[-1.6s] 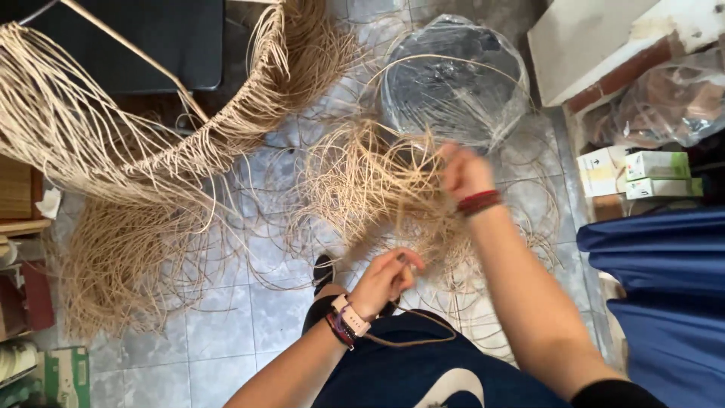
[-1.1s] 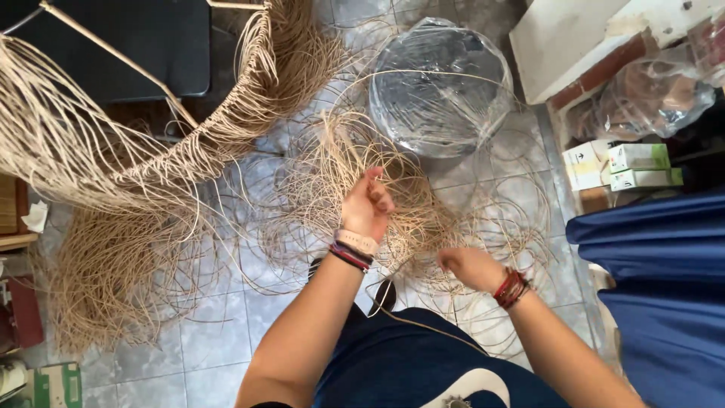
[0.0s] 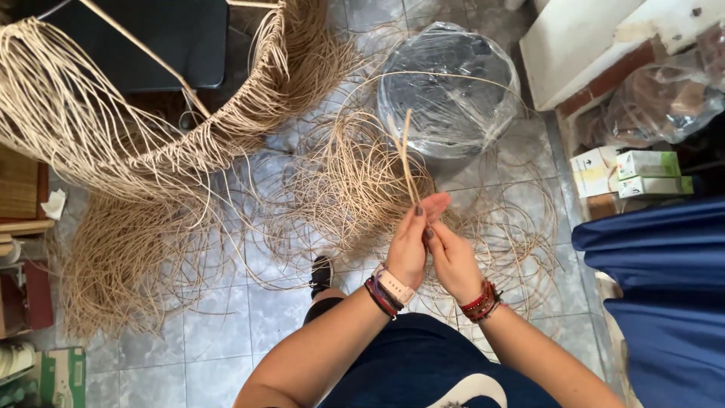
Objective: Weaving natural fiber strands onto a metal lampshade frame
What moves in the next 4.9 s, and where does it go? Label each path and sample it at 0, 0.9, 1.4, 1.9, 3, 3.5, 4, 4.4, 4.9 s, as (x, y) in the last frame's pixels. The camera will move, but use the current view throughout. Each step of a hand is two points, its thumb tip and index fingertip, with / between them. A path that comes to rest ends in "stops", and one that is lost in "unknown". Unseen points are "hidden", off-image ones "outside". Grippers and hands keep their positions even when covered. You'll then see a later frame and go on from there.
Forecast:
long tan fiber strand: (410, 181) (457, 229) (396, 208) (263, 189) (130, 141) (125, 108) (97, 72) (68, 42) (48, 11)
left hand: (420, 208)/(441, 197) (400, 230)/(389, 255) (290, 238)/(293, 232) (199, 223)/(197, 238) (103, 211)/(95, 209) (118, 143)/(106, 146) (74, 80)/(79, 76) (26, 58)/(12, 41) (105, 51)/(56, 16)
right hand: (428, 229)/(423, 241) (517, 249)/(513, 251) (465, 209)/(468, 219) (308, 183)/(313, 181) (131, 114)/(145, 121) (138, 86)/(141, 93) (127, 54)/(124, 60) (110, 18)/(102, 28) outside

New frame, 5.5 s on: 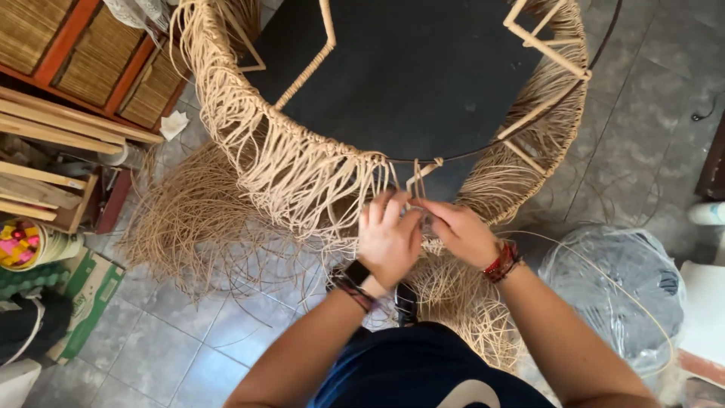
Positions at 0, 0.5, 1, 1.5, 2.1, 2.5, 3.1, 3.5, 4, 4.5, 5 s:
long tan fiber strand: (416, 187) (438, 187) (422, 187) (420, 194) (419, 205) (418, 207) (417, 204) (414, 204) (403, 201) (385, 199) (392, 184)
left hand: (419, 226)/(420, 217) (430, 174)/(428, 171) (433, 230)/(430, 234) (441, 236)/(444, 249) (448, 266)/(454, 266) (435, 238)/(450, 231) (450, 289)/(465, 300) (426, 281)/(430, 293) (414, 277)/(413, 308) (379, 269)/(375, 256) (387, 206)/(393, 189)
right hand: (435, 219)/(416, 201) (450, 192)/(446, 184) (438, 205)/(430, 204) (434, 207)/(433, 206) (431, 206)/(427, 208) (424, 205)/(421, 208) (421, 205)/(418, 206) (421, 208)/(416, 209) (407, 208)/(402, 207) (392, 206)/(387, 209) (395, 201)/(388, 214)

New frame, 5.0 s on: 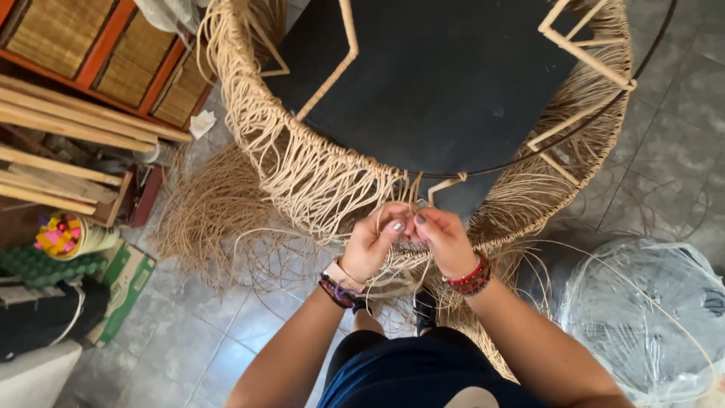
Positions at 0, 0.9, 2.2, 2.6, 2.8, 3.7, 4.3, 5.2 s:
long tan fiber strand: (410, 198) (410, 171) hidden hidden hidden hidden hidden hidden
long tan fiber strand: hidden hidden hidden hidden hidden (557, 341) outside outside
left hand: (404, 222)/(411, 204) (383, 119)/(392, 126) (314, 272)/(322, 250) (476, 367)/(490, 363) outside (520, 405)/outside outside outside
right hand: (413, 216)/(406, 228) (429, 222)/(417, 216) (424, 206)/(425, 180) (494, 372)/(510, 355) outside/(530, 402) (561, 347)/(550, 336) outside outside

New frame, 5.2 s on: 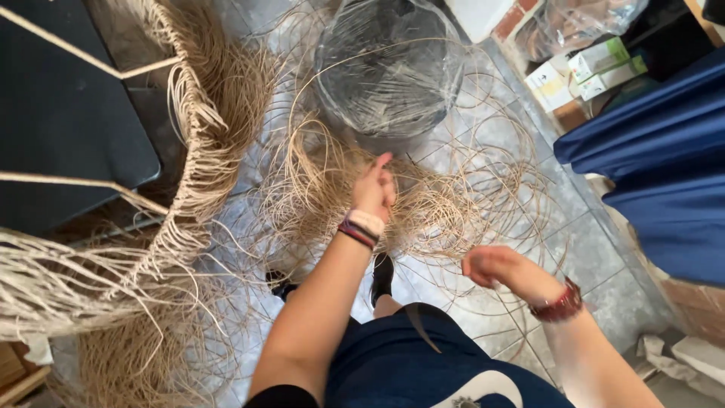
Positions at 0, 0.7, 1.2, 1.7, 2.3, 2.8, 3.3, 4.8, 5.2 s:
long tan fiber strand: (425, 272) (429, 313) (409, 224) (418, 241) (419, 239) (410, 285) (390, 186) (424, 216) (423, 199)
left hand: (383, 168)/(391, 162) (366, 193)/(379, 181) (381, 225)/(399, 221) (412, 282)/(433, 267) (415, 284)/(435, 284) (414, 227)/(425, 210) (392, 222)/(401, 218) (406, 186)/(415, 191) (390, 184)/(392, 189)
right hand: (473, 251)/(455, 264) (443, 266)/(433, 273) (415, 206)/(411, 222) (402, 175)/(389, 183) (410, 175)/(392, 187) (436, 244)/(429, 261) (424, 203)/(414, 201) (437, 239)/(435, 250) (467, 231)/(455, 229)

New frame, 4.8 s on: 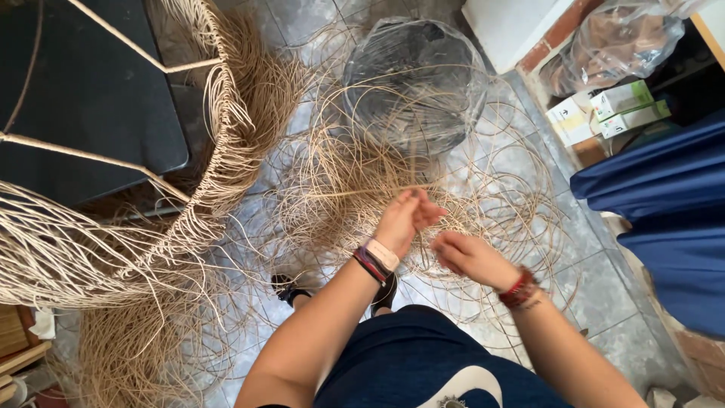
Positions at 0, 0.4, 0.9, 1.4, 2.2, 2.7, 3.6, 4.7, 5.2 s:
long tan fiber strand: (431, 224) (432, 209) (436, 198) (424, 218) (354, 250) (284, 265) (101, 272) (60, 209) (50, 209)
left hand: (417, 194)/(425, 199) (402, 191)/(403, 197) (438, 193)/(460, 186) (351, 168)/(366, 171) (251, 301)/(255, 301) (219, 327)/(219, 340) (83, 326)/(92, 324) (54, 240)/(54, 233) (29, 264)/(42, 250)
right hand: (441, 248)/(438, 259) (472, 244)/(460, 242) (471, 245)/(464, 251) (487, 251)/(474, 250) (462, 232)/(455, 229) (344, 242)/(350, 240) (127, 244)/(151, 240) (78, 177)/(60, 192) (76, 167)/(74, 177)

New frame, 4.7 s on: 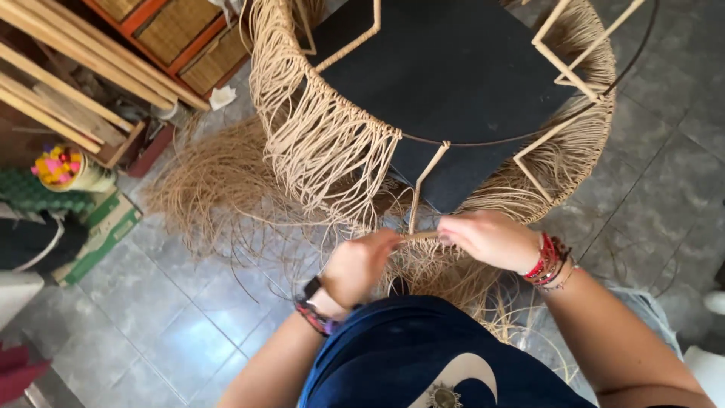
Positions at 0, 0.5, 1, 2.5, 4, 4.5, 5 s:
long tan fiber strand: (419, 236) (416, 228) (408, 110) (429, 161) (424, 178) stops
left hand: (393, 247)/(398, 242) (369, 244)/(383, 245) (426, 223)/(431, 212) (432, 199)/(434, 186) (440, 261)/(443, 273) (422, 231)/(429, 242) (410, 254)/(405, 281)
right hand: (454, 237)/(430, 223) (459, 226)/(447, 225) (449, 131)/(440, 128) (440, 174)/(438, 181) (430, 181)/(427, 185) (424, 187)/(418, 182) (427, 184)/(419, 181)

